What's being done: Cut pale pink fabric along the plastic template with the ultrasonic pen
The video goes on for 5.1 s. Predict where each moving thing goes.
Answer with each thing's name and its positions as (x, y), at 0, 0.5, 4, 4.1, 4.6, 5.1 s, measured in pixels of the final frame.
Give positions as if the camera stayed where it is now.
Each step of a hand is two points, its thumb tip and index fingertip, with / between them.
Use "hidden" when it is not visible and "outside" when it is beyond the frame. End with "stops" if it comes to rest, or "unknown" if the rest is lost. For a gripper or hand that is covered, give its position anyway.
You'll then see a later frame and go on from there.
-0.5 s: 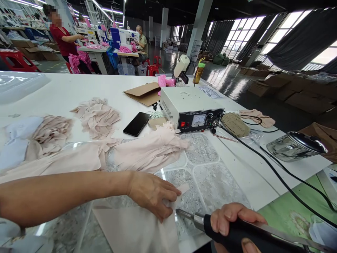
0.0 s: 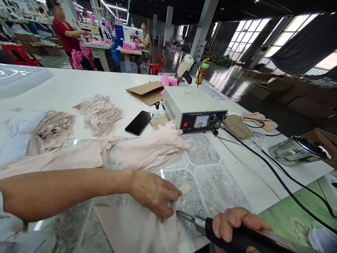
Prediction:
black ultrasonic cutting pen: (252, 245) (250, 248) outside outside outside outside
left hand: (164, 223)/(165, 214) (171, 221)/(166, 215) (173, 225)/(168, 209) stops

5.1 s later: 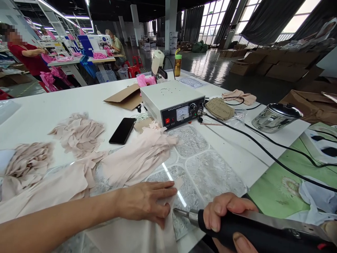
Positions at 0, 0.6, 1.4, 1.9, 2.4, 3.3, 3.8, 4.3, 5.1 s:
black ultrasonic cutting pen: (254, 232) (247, 229) (245, 224) (245, 219) (240, 217) (255, 215) (257, 209) (263, 214) (263, 214)
pale pink fabric piece: (139, 234) (139, 234) (139, 234) (139, 234) (139, 234) (136, 236) (150, 241) (150, 245) (135, 252)
left hand: (168, 230)/(163, 211) (168, 226)/(164, 212) (167, 231)/(165, 210) (167, 229)/(163, 211) (167, 229)/(164, 212) (166, 227)/(165, 215) (137, 224)/(139, 218) (129, 231)/(127, 239) (130, 217)/(128, 210)
right hand: (245, 230)/(237, 213) (237, 227)/(230, 212) (226, 216)/(225, 207) (228, 209)/(227, 203) (224, 207)/(224, 203) (242, 205)/(241, 196) (257, 198)/(257, 182) (199, 228)/(191, 213) (162, 211)/(164, 202)

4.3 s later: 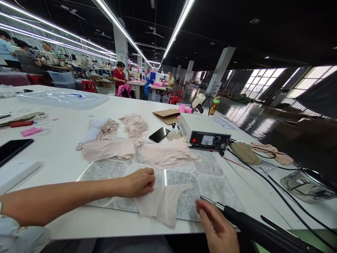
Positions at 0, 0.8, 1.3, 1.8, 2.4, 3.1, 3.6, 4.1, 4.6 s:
pale pink fabric piece: (161, 202) (156, 192) (157, 192) (157, 193) (148, 169) (95, 184) (65, 172) (65, 172) hidden
left hand: (149, 188)/(148, 190) (154, 180)/(152, 177) (162, 183)/(163, 178) (160, 184)/(161, 179) (144, 161)/(146, 157) (101, 157)/(101, 160) (168, 151)/(169, 146) (168, 147)/(169, 143) (163, 168)/(163, 166)
right hand: (199, 209)/(195, 203) (178, 182)/(179, 183) (174, 184)/(176, 181) (179, 179)/(178, 179) (174, 170)/(179, 170) (146, 159)/(147, 160) (173, 172)/(175, 173) (176, 168)/(176, 167) (174, 162)/(171, 157)

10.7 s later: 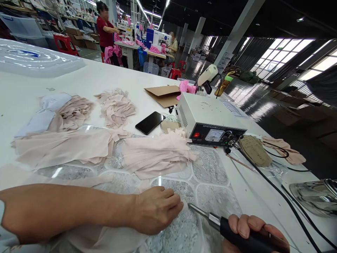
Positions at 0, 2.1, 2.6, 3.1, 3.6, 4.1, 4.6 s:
black ultrasonic cutting pen: hidden hidden hidden (251, 242) outside outside outside
pale pink fabric piece: (118, 238) (119, 236) (119, 233) (117, 235) (125, 229) (129, 227) (135, 228)
left hand: (174, 214)/(181, 206) (172, 216)/(180, 207) (173, 213)/(176, 207) (173, 217)/(176, 214) (171, 204)/(169, 209) (172, 206)/(173, 209) (176, 199)/(175, 206)

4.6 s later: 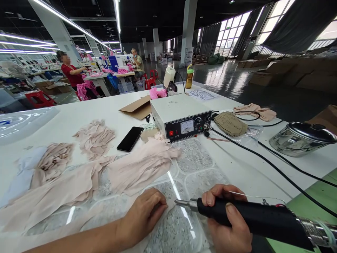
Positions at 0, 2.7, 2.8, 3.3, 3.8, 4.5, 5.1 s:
black ultrasonic cutting pen: (250, 217) hidden hidden hidden (217, 206) stops
pale pink fabric piece: (133, 247) outside stops
left hand: (163, 203)/(164, 209) (165, 214)/(175, 205) (165, 214)/(175, 205) (166, 214)/(175, 205) (166, 214)/(174, 205) (167, 213)/(174, 205) (156, 220)/(166, 212)

